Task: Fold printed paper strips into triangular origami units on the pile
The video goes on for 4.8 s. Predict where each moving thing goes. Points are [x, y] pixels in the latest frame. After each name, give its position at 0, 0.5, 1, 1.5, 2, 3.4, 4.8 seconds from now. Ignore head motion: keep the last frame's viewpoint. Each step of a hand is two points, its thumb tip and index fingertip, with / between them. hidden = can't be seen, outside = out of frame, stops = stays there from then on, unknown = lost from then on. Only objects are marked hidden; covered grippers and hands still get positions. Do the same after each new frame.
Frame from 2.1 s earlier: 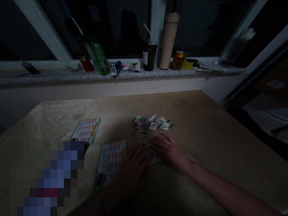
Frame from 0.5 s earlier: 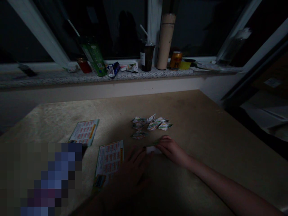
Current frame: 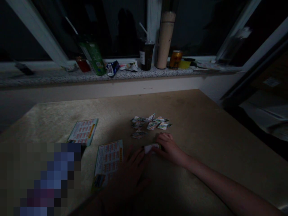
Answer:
left hand: [147, 178]/[153, 154] [153, 183]/[157, 159] [156, 190]/[156, 159] [156, 187]/[155, 156] [156, 186]/[154, 155] [156, 186]/[149, 153] [152, 186]/[149, 158]
right hand: [153, 149]/[155, 147] [152, 148]/[154, 140] [152, 148]/[155, 141] [153, 145]/[156, 142] [153, 145]/[156, 142] [158, 163]/[152, 154] [156, 167]/[151, 159]

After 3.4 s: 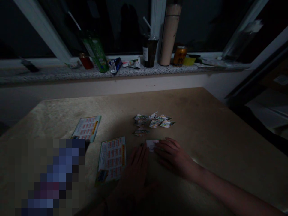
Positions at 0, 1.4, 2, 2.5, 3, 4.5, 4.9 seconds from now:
folded printed paper leaflet: [152, 145] [152, 145] [153, 145] [152, 146] [152, 146] [156, 151] [156, 147]
left hand: [158, 183]/[151, 150] [154, 183]/[152, 155] [154, 185]/[153, 155] [156, 185]/[154, 155] [156, 185]/[153, 155] [151, 175]/[157, 156] [151, 174]/[158, 157]
right hand: [160, 160]/[154, 151] [158, 164]/[153, 157] [161, 159]/[156, 155] [164, 156]/[160, 154] [165, 154]/[160, 154] [163, 152]/[156, 143] [163, 155]/[158, 151]

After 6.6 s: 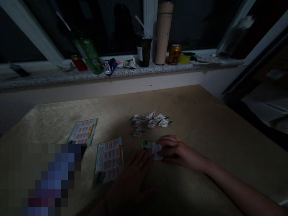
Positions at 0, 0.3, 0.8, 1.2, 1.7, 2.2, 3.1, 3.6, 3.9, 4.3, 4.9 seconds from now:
folded printed paper leaflet: [153, 149] [153, 148] [152, 146] [148, 146] [149, 146] [148, 146] [148, 146] [151, 145] stops
right hand: [165, 162]/[158, 158] [165, 160]/[159, 156] [159, 149]/[157, 144] [153, 146]/[156, 145] [153, 146]/[155, 145] [153, 145]/[154, 144] [153, 145]/[154, 143] [162, 179]/[153, 154] [163, 176]/[154, 154] [162, 174]/[155, 152] [163, 172]/[155, 151]

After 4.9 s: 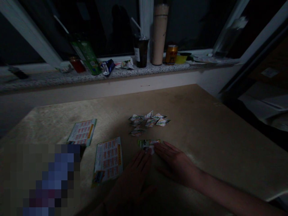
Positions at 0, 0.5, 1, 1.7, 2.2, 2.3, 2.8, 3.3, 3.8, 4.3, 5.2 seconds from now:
left hand: [152, 186]/[154, 156] [153, 186]/[154, 157] [152, 186]/[154, 157] [152, 186]/[154, 157] [153, 187]/[153, 157] [152, 186]/[151, 155] [152, 184]/[147, 151] [151, 184]/[147, 151] [152, 183]/[151, 154] unknown
right hand: [160, 169]/[153, 149] [161, 162]/[155, 147] [163, 158]/[158, 145] [161, 163]/[155, 153] [160, 164]/[152, 154] [160, 165]/[152, 155] [159, 167]/[150, 158] [159, 173]/[151, 156] [157, 170]/[151, 155] [161, 159]/[153, 152] [164, 152]/[157, 147]

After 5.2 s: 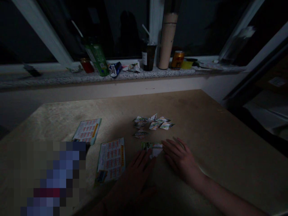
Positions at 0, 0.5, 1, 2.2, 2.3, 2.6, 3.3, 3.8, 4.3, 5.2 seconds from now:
left hand: [154, 188]/[157, 160] [154, 186]/[156, 158] [155, 188]/[152, 153] [149, 164]/[145, 143] [150, 163]/[148, 147] [154, 155]/[153, 161] [155, 155]/[157, 168] [150, 150]/[154, 166] [147, 148]/[153, 162] [158, 158]/[157, 163]
right hand: [167, 156]/[161, 150] [165, 153]/[160, 150] [160, 150]/[154, 142] [158, 157]/[159, 149] [158, 157]/[159, 149] [157, 153]/[157, 148] [161, 147]/[164, 161] [163, 142]/[168, 160] [159, 150]/[159, 153] [159, 152]/[154, 144]

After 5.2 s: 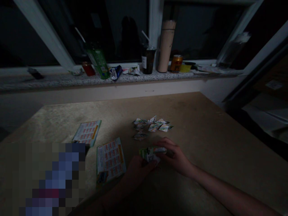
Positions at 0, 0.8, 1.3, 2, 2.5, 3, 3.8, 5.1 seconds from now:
folded printed paper leaflet: [152, 154] [151, 156] [150, 154] [147, 153] [145, 154] [147, 154] [151, 153] [156, 158]
left hand: [157, 161]/[156, 165] [150, 154]/[152, 166] [151, 154]/[152, 160] [151, 157]/[153, 157] [146, 147]/[151, 149] unknown
right hand: [158, 154]/[153, 146] [159, 156]/[152, 150] [160, 156]/[152, 150] [158, 160]/[150, 154] [158, 165]/[148, 160] [162, 155]/[160, 147] [159, 150]/[163, 167] [158, 151]/[161, 163]

